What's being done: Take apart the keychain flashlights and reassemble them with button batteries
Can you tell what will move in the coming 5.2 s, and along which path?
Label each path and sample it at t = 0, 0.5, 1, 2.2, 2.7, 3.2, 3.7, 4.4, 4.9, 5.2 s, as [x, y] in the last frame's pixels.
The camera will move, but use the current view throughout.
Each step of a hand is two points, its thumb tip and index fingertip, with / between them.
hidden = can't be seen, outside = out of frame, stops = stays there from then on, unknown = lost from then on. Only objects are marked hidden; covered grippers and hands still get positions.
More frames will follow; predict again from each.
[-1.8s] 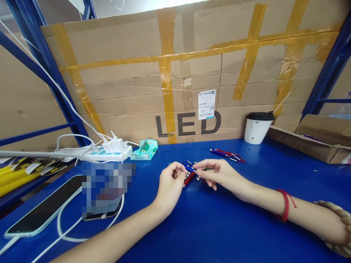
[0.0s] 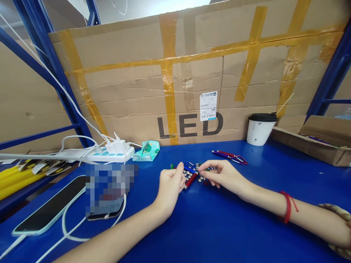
purple keychain flashlight: [219, 153] [219, 153] [219, 153] [218, 154] [216, 156] [197, 172] [198, 198] [188, 170] [185, 171] [184, 172]
purple carabiner with end cap: [235, 159] [235, 159] [235, 159] hidden hidden hidden hidden [201, 164] [196, 162] [197, 163]
left hand: [187, 160]/[178, 187] [184, 161]/[177, 184] [185, 161]/[179, 186] [183, 164]/[180, 186] [182, 164]/[179, 186] [182, 161]/[184, 172] [205, 176]/[203, 199] [197, 167]/[200, 170] [193, 164]/[194, 166] [193, 165]/[195, 166]
right hand: [198, 172]/[197, 172] [199, 174]/[198, 175] [200, 175]/[198, 175] [221, 160]/[219, 152] [220, 159]/[220, 156] [211, 171]/[197, 162] [208, 183]/[196, 186] [207, 161]/[194, 160] [204, 166]/[192, 162] [204, 163]/[195, 160]

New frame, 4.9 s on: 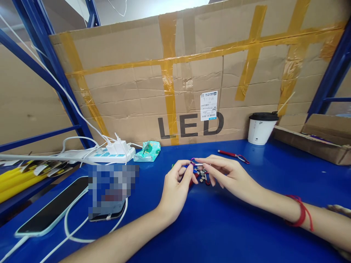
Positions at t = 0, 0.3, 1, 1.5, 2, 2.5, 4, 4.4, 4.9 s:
purple keychain flashlight: [186, 172] [185, 173] [185, 172] [186, 174] [186, 175] [185, 173] [186, 171] [189, 174] [189, 181]
purple carabiner with end cap: [197, 162] [198, 163] [202, 165] [203, 165] [204, 166] [202, 174] [201, 176] [202, 171] [202, 165]
left hand: [194, 164]/[196, 166] [194, 166]/[196, 166] [193, 168]/[198, 164] [196, 170]/[200, 165] [195, 168]/[195, 163] [192, 168]/[197, 164] [197, 165]/[193, 171] [201, 169]/[195, 175] [199, 172]/[198, 174]
right hand: [205, 166]/[193, 162] [205, 163]/[196, 160] [202, 165]/[198, 166] [203, 165]/[201, 165] [205, 166]/[206, 167] [204, 181]/[199, 179] [207, 174]/[206, 179] [207, 173]/[202, 178] [202, 169]/[198, 158]

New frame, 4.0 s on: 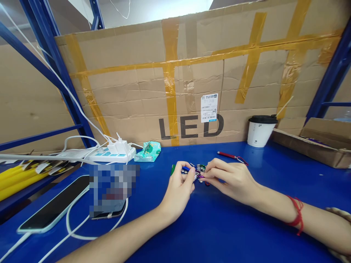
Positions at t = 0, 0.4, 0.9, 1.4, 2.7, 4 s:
purple keychain flashlight: [186, 171] [190, 174] [189, 181] [188, 179] [188, 179] [191, 178]
purple carabiner with end cap: [201, 176] [202, 171] [202, 165] [203, 166] hidden [200, 166]
left hand: [197, 165]/[193, 171] [201, 169]/[195, 175] [199, 172]/[198, 174] unknown
right hand: [206, 174]/[206, 179] [207, 173]/[202, 178] [202, 169]/[199, 158] [204, 165]/[199, 166] [201, 181]/[195, 180] [206, 171]/[197, 169]

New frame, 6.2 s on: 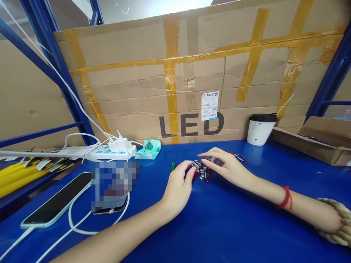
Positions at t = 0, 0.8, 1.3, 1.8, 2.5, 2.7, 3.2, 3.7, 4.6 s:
purple keychain flashlight: [188, 169] [185, 165] [182, 168] [177, 164] [173, 166] hidden hidden hidden hidden
left hand: [194, 167]/[200, 169] [187, 164]/[192, 155] [188, 172]/[193, 170] [176, 166]/[185, 160] [170, 171]/[180, 163] [170, 174]/[180, 162] [173, 170]/[178, 159] [178, 169]/[184, 164] [179, 170]/[185, 166]
right hand: [203, 161]/[198, 159] [206, 159]/[206, 162] [204, 161]/[204, 164] [201, 170]/[202, 173] [199, 182]/[198, 184] [200, 182]/[198, 182] [201, 171]/[198, 171] [220, 157]/[217, 148] [223, 158]/[221, 154]

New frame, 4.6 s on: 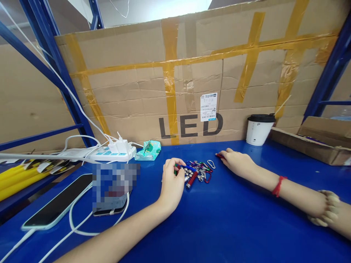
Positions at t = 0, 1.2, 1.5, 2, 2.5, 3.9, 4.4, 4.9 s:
red keychain flashlight: [220, 156] [216, 155] [214, 153] [203, 174] [195, 173] [190, 166] [191, 167] [188, 172]
left hand: [178, 171]/[185, 167] [180, 171]/[186, 168] [180, 171]/[186, 168] [191, 164]/[196, 167] [187, 159]/[190, 182] [188, 159]/[186, 180] [189, 160]/[186, 182] [195, 164]/[191, 183]
right hand: [222, 158]/[221, 155] [219, 158]/[215, 153] [214, 155]/[209, 149] [205, 176]/[195, 167] [204, 176]/[193, 167] [203, 159]/[201, 162] [204, 158]/[202, 162] [204, 161]/[198, 161]

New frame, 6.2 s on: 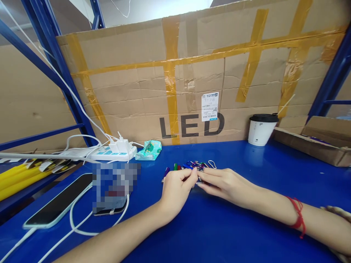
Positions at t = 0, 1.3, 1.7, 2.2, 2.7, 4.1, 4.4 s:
red keychain flashlight: [190, 175] [184, 162] [181, 159] [191, 172] [191, 172] [184, 171] [183, 172]
red carabiner with end cap: hidden [204, 157] [209, 163] hidden hidden hidden hidden
left hand: [196, 169]/[191, 188] [186, 159]/[189, 166] [183, 158]/[185, 161] [198, 170]/[199, 169] [196, 169]/[202, 168] [180, 170]/[188, 168] [182, 172]/[190, 169]
right hand: [202, 185]/[197, 183] [206, 158]/[205, 167] [211, 163]/[207, 162] [201, 161]/[197, 167] [201, 163]/[198, 169] [202, 172]/[199, 175] [205, 174]/[203, 177]

